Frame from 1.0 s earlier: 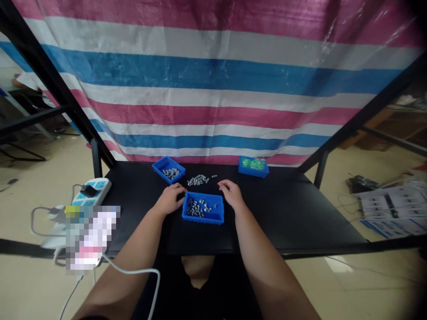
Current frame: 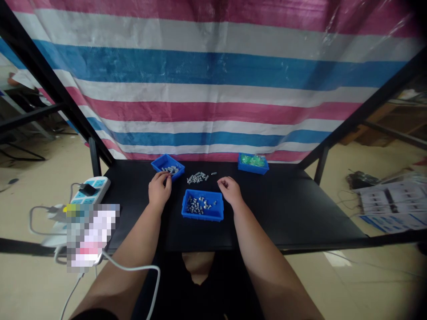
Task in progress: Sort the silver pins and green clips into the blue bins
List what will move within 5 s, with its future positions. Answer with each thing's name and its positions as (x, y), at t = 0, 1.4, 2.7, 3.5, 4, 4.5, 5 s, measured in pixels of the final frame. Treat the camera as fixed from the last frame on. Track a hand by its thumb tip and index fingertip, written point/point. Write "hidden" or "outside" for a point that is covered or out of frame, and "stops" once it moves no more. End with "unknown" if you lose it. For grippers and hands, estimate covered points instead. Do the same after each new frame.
left hand: (170, 177)/(173, 175) (187, 194)/(192, 186) (182, 190)/(188, 190) (167, 173)/(167, 172) (167, 177)/(168, 172) (176, 196)/(182, 187) (181, 193)/(183, 191)
right hand: (221, 183)/(218, 184) (219, 184)/(215, 184) (214, 185)/(209, 179) (221, 183)/(220, 183) (226, 183)/(227, 183) (221, 185)/(220, 186) (220, 186)/(219, 187)

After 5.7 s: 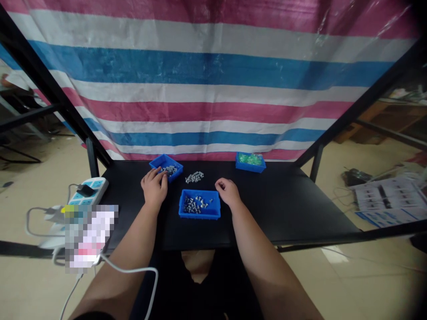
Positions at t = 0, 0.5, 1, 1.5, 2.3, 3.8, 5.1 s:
blue bin with dark and silver pins: (199, 204) (199, 204) (199, 204) (199, 204) (199, 204) (199, 211) (218, 185)
left hand: (166, 176)/(168, 174) (187, 196)/(190, 191) (186, 195)/(188, 194) (182, 193)/(183, 194) (180, 192)/(188, 187) (181, 201)/(191, 195) (192, 198)/(194, 186)
right hand: (217, 185)/(215, 185) (209, 178)/(202, 173) (214, 177)/(214, 179) (229, 183)/(227, 183) (212, 188)/(202, 180) (213, 200)/(210, 198) (234, 189)/(233, 189)

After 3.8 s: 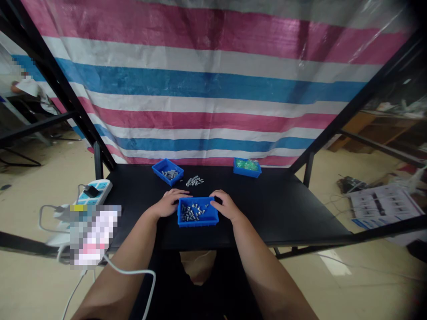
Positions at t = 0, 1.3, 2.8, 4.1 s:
blue bin with dark and silver pins: (198, 212) (216, 188) (198, 206) (198, 206)
left hand: (182, 203)/(191, 197) (192, 200)/(194, 189) (184, 181)/(189, 180) (172, 176)/(173, 175)
right hand: (212, 201)/(209, 199) (232, 191)/(231, 192) (217, 193)/(216, 195) (219, 192)/(219, 195)

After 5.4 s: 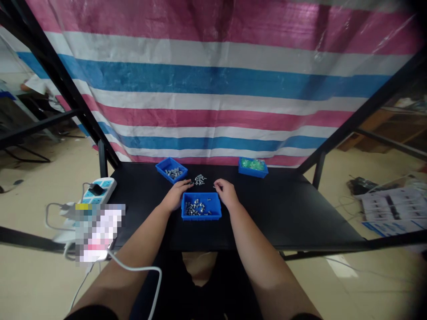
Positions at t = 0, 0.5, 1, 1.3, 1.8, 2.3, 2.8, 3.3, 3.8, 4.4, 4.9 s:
left hand: (188, 190)/(193, 184) (188, 189)/(192, 186) (188, 189)/(190, 190) (189, 190)/(190, 190) (187, 189)/(187, 188) (187, 187)/(187, 186) (189, 191)/(189, 189) (184, 184)/(193, 186) (187, 186)/(198, 188) (179, 191)/(185, 191) (179, 193)/(180, 192)
right hand: (217, 185)/(214, 185) (215, 190)/(213, 190) (218, 193)/(219, 193) (218, 195)/(218, 196) (221, 190)/(220, 190) (222, 188)/(222, 188) (222, 186)/(223, 187) (220, 184)/(213, 189) (226, 181)/(215, 189) (223, 182)/(217, 188) (217, 186)/(216, 189)

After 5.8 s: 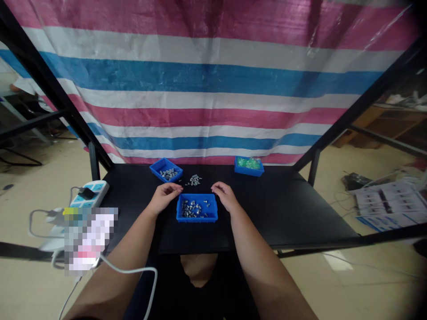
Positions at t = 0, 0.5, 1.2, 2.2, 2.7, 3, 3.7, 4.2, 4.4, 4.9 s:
right hand: (213, 187)/(212, 189) (213, 187)/(212, 189) (206, 184)/(202, 183) (210, 185)/(211, 184) (210, 194)/(210, 193) (211, 194)/(213, 192) (209, 197)/(211, 198) (215, 190)/(214, 193) stops

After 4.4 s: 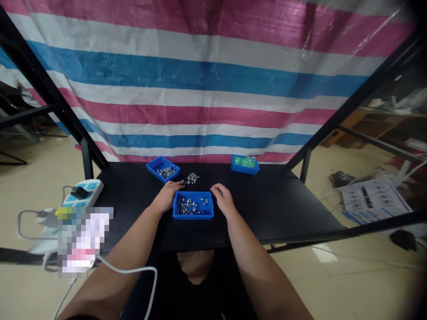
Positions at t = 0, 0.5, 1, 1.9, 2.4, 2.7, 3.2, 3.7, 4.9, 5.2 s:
left hand: (183, 193)/(186, 187) (182, 192)/(186, 187) (174, 188)/(177, 186) (181, 195)/(184, 195) (181, 193)/(182, 194) (179, 188)/(181, 189) (185, 193)/(190, 183) (181, 187)/(187, 185) (181, 192)/(182, 191) (179, 191)/(181, 189)
right hand: (213, 188)/(211, 191) (212, 189)/(212, 192) (210, 179)/(205, 178) (206, 179)/(203, 178) (208, 186)/(207, 184) (206, 192)/(206, 191) (214, 182)/(213, 183) (203, 178)/(199, 176) (207, 177)/(207, 176) (212, 181)/(213, 180)

